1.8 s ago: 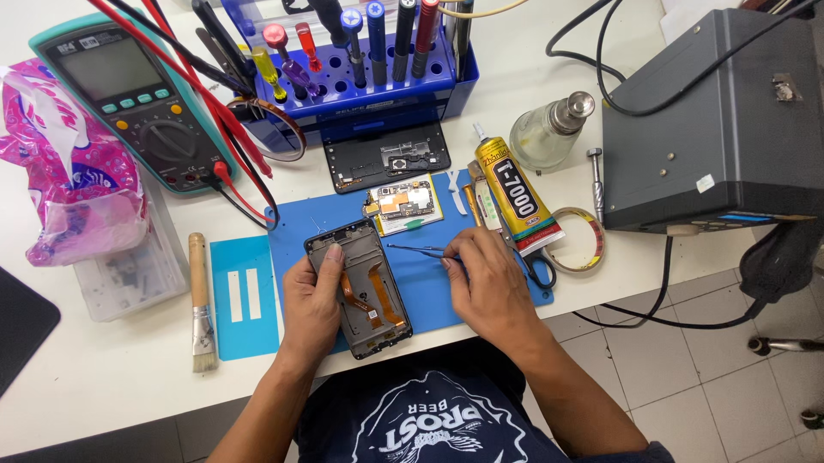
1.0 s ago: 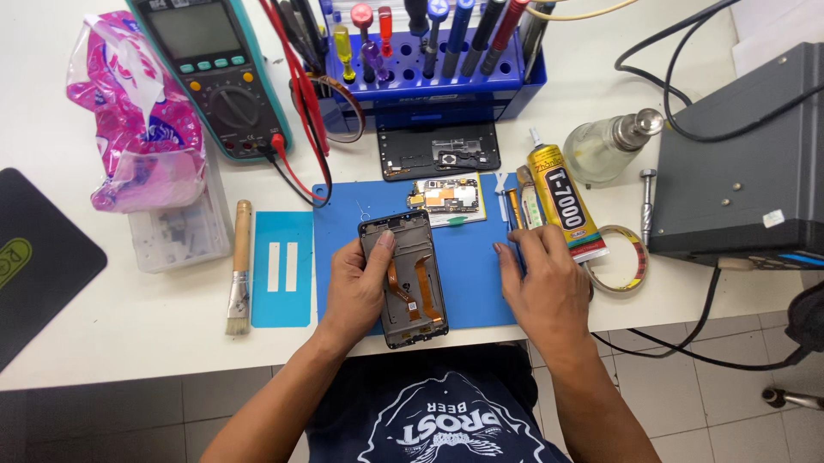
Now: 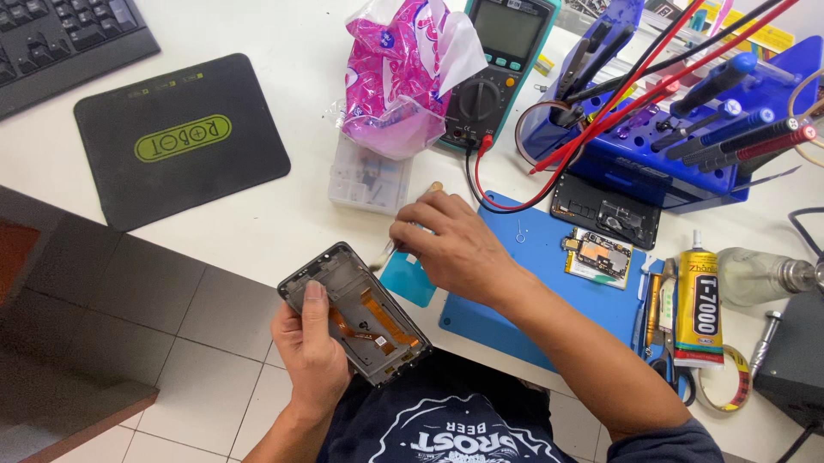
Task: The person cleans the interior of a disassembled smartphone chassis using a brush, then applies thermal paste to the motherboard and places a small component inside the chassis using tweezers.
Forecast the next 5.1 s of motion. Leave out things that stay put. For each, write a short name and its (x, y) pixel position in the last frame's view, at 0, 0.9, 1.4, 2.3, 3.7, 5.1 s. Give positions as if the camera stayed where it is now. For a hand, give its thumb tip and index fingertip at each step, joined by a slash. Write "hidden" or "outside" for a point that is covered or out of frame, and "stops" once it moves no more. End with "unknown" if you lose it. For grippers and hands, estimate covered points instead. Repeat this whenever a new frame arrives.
smartphone chassis with orange flex cables: (355, 314) (548, 300) (530, 301) (578, 263) (525, 287) (528, 295)
wooden-handled brush: (407, 226) (670, 326) (615, 292) (780, 346) (690, 297) (673, 295)
left hand: (315, 287)/(332, 299) (570, 251)/(559, 281) (545, 258)/(540, 285) (582, 263)/(611, 257) (547, 233)/(548, 260) (550, 244)/(552, 272)
right hand: (405, 234)/(397, 237) (624, 282)/(628, 270) (583, 257)/(580, 249) (694, 310)/(707, 291) (631, 252)/(639, 255) (616, 261)/(622, 269)

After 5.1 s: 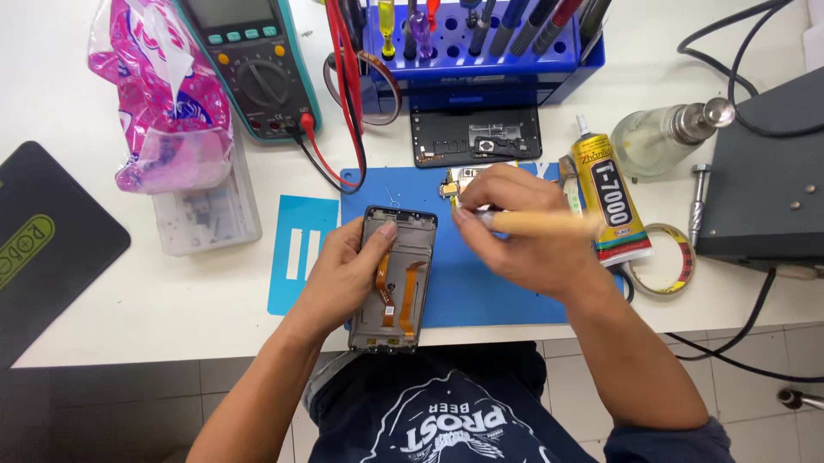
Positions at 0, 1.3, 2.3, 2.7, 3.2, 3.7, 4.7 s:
smartphone chassis with orange flex cables: (393, 279) (363, 287) (418, 290) (409, 269) stops
blue metal tweezers: (548, 234) (548, 234) (552, 218) (552, 219) (544, 230) (519, 257) (515, 256)
wooden-handled brush: (530, 223) (446, 250) (470, 259) stops
left hand: (395, 215)/(412, 242) (362, 236)/(378, 221) (459, 312)/(431, 195) (442, 287)/(420, 195) (442, 282)/(417, 198) (449, 286)/(417, 197) (450, 281)/(419, 193)
right hand: (459, 210)/(463, 218) (453, 261)/(450, 246) (535, 247)/(553, 217) (552, 248)/(551, 193) (523, 234)/(539, 221) (470, 248)/(483, 242) (470, 243)/(476, 237)

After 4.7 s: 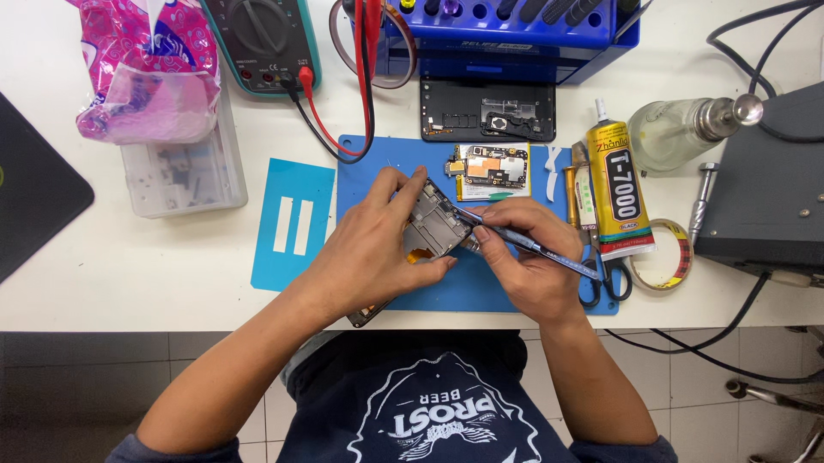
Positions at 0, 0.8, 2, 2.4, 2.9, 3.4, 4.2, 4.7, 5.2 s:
smartphone chassis with orange flex cables: (415, 247) (414, 246) (412, 242) (409, 241) (409, 241) (400, 232) (381, 227) (375, 238) (391, 232)
blue metal tweezers: (530, 244) (534, 243) (531, 240) (513, 254) (506, 278) (522, 244) (473, 193) (522, 221) (514, 211)
left hand: (452, 264)/(425, 168) (454, 264)/(427, 163) (450, 260)/(434, 202) (446, 261)/(431, 203) (450, 258)/(426, 193) (426, 250)/(405, 182) (404, 247)/(381, 180) (395, 257)/(375, 189) (435, 252)/(376, 145)
right hand: (478, 226)/(485, 221) (481, 228)/(488, 221) (481, 233)/(490, 215) (462, 247)/(467, 224) (455, 258)/(460, 244) (473, 216)/(479, 215) (439, 180)/(430, 167) (478, 222)/(484, 196) (501, 232)/(512, 200)

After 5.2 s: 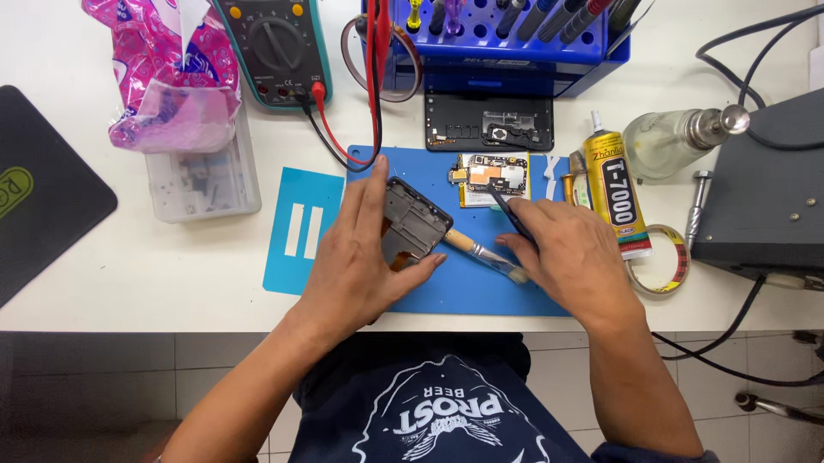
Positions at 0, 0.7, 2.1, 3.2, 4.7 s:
smartphone chassis with orange flex cables: (397, 238) (393, 229) (415, 259) (422, 269) (413, 264)
blue metal tweezers: (514, 219) (485, 225) hidden (496, 227) (496, 227)
wooden-handled brush: (469, 246) (470, 246) (489, 199) (582, 218) (499, 275)
left hand: (438, 257)/(382, 157) (445, 216)/(371, 135) (419, 277)/(410, 199) (455, 299)/(473, 234) (390, 302)/(393, 239)
right hand: (501, 239)/(512, 208) (470, 262)/(481, 249) (436, 220)/(447, 217) (516, 232)/(538, 217) (485, 301)/(478, 231)

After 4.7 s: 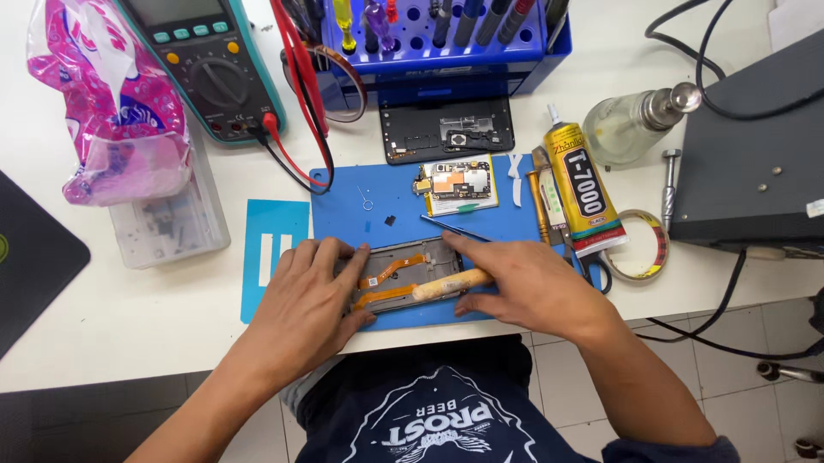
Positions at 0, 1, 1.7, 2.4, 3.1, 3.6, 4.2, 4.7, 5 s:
smartphone chassis with orange flex cables: (390, 277) (399, 273) (401, 272) (400, 271) (408, 278) (396, 282) stops
wooden-handled brush: (470, 279) (482, 249) (472, 239) (537, 218) (515, 204) stops
yellow T-7000 glue tube: (583, 189) (583, 189) (583, 189) (583, 189) (582, 183) (572, 193) (534, 226) (553, 230) (566, 237)
small white glue cap: (554, 113) (554, 113) (554, 113) (554, 113) (554, 113) (531, 118) (444, 197) (426, 222) (453, 230)
left hand: (368, 318)/(364, 254) (434, 302)/(420, 244) (435, 303)/(418, 246) (447, 321)/(420, 246) (527, 279)/(536, 238) (497, 228)/(501, 187) (462, 202)/(468, 190) (437, 221)/(441, 220) (462, 232)/(462, 251)
right hand: (459, 307)/(446, 237) (452, 258)/(479, 270) (443, 247)/(462, 262) (507, 237)/(553, 174) (558, 195)/(587, 168) (557, 204)/(590, 156) (528, 245)/(562, 194) (514, 245)/(483, 194) (525, 242)/(509, 219)

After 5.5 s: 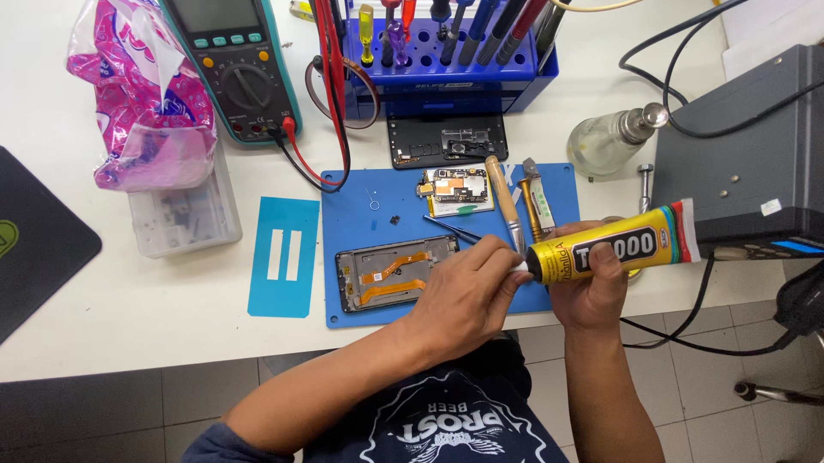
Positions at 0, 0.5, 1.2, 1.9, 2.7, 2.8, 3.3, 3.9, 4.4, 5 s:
yellow T-7000 glue tube: (612, 247) (608, 245) (573, 239) (581, 236) (546, 294) stops
small white glue cap: (519, 268) (507, 251) (465, 232) (437, 203) hidden hidden hidden hidden hidden hidden
left hand: (526, 271)/(520, 267) (510, 248)/(516, 248) (480, 227)/(480, 230) (445, 205)/(449, 238) (431, 223)/(425, 237) (434, 225)/(428, 239) stops
right hand: (608, 243)/(590, 229) (594, 244)/(580, 225) (543, 230)/(549, 211) (573, 233)/(569, 210) (505, 281)/(512, 258) (506, 280)/(512, 259) (501, 278)/(508, 257) (502, 281)/(508, 261) stops

